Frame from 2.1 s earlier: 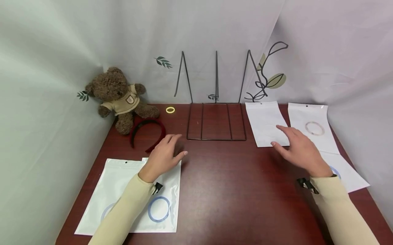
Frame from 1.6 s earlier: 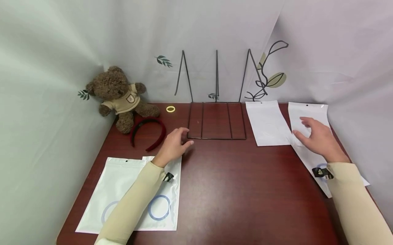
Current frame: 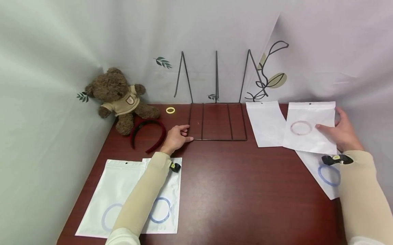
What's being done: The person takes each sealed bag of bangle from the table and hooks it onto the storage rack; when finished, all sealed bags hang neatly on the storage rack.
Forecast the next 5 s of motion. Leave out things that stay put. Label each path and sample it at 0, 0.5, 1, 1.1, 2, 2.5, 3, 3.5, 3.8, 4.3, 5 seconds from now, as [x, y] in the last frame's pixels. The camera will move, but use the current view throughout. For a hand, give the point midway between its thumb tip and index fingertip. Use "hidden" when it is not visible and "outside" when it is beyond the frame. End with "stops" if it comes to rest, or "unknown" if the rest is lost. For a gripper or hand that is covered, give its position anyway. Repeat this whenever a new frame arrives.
sealed bag with pink bangle: [310, 127] [303, 124] [277, 131] [271, 131] [227, 127] [222, 126] [224, 122] [219, 107] [218, 99] [218, 92] [217, 89]
right hand: [328, 115] [316, 117] [292, 122] [288, 123] [242, 118] [237, 117] [238, 114] [233, 98] [231, 91] [231, 87] [258, 98]

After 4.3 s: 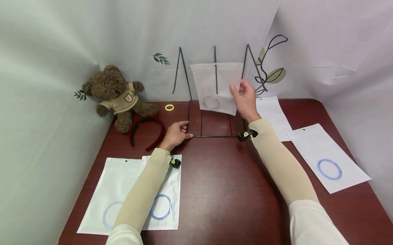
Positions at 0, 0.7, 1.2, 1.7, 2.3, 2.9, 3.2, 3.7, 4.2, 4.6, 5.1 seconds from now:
sealed bag with white bangle: [271, 118] [271, 118] [271, 118] [265, 119] [264, 117] [261, 116] [253, 121] [238, 127] [225, 123] [219, 116] [218, 109]
right hand: [230, 83] [258, 94] [274, 102] [274, 105] [273, 100] [278, 93] [273, 97] [260, 106] [245, 103] [236, 94] [235, 84]

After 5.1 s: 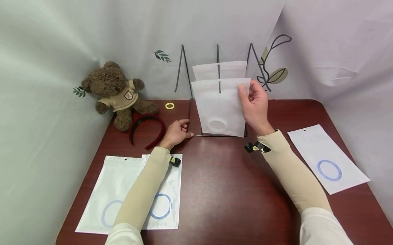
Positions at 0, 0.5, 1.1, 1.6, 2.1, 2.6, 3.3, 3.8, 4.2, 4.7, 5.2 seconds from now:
sealed bag with white bangle: [222, 109] [219, 94] stops
sealed bag with blue bangle: [327, 159] [327, 159] [327, 159] [327, 159] [327, 159] [327, 159] [306, 159] [296, 153] [290, 146] [278, 124] [269, 116]
right hand: [238, 84] [235, 72] [244, 84] [269, 102] [299, 117] [313, 124] [302, 135] [294, 127] [292, 122] [288, 109] [286, 95]

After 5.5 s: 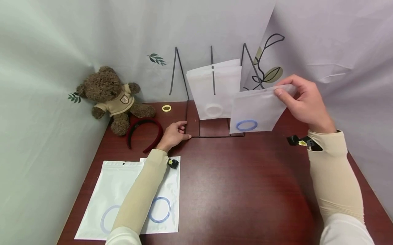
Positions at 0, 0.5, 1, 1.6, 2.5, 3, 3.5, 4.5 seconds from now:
sealed bag with blue bangle: [258, 110] [253, 107] [247, 93] [245, 85] stops
left hand: [186, 129] [185, 129] [185, 129] [185, 129] [185, 129] [185, 129] [185, 130] [169, 146]
right hand: [277, 89] [269, 81] [262, 68] [260, 60] [278, 89] [245, 124] [238, 130] [240, 130]

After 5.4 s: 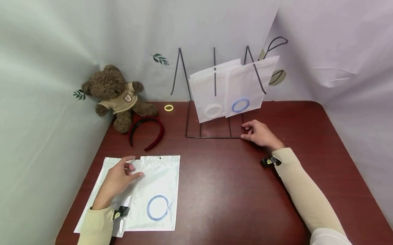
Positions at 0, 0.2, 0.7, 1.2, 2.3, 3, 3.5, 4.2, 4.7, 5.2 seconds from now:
sealed bag with lavender bangle: [103, 191] [103, 191] [103, 191] [114, 199] [126, 179] [162, 139] [171, 122] [175, 108] [177, 100] [177, 99]
left hand: [133, 168] [120, 170] [100, 169] [102, 171] [110, 153] [142, 118] [148, 101] [152, 86] [153, 78] [142, 84]

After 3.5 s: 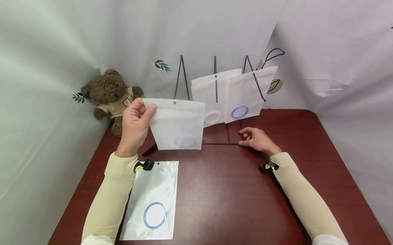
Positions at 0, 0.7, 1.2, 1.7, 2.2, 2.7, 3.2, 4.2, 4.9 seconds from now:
sealed bag with lavender bangle: [177, 125] [180, 112] [181, 105] stops
sealed bag with blue bangle: [152, 199] [152, 199] [152, 199] [152, 199] [152, 199] [152, 199] [152, 199] [155, 198] [168, 196]
left hand: [151, 104] [155, 91] [156, 82] [145, 88] [131, 119] [138, 159] [139, 172] [141, 172] [148, 160]

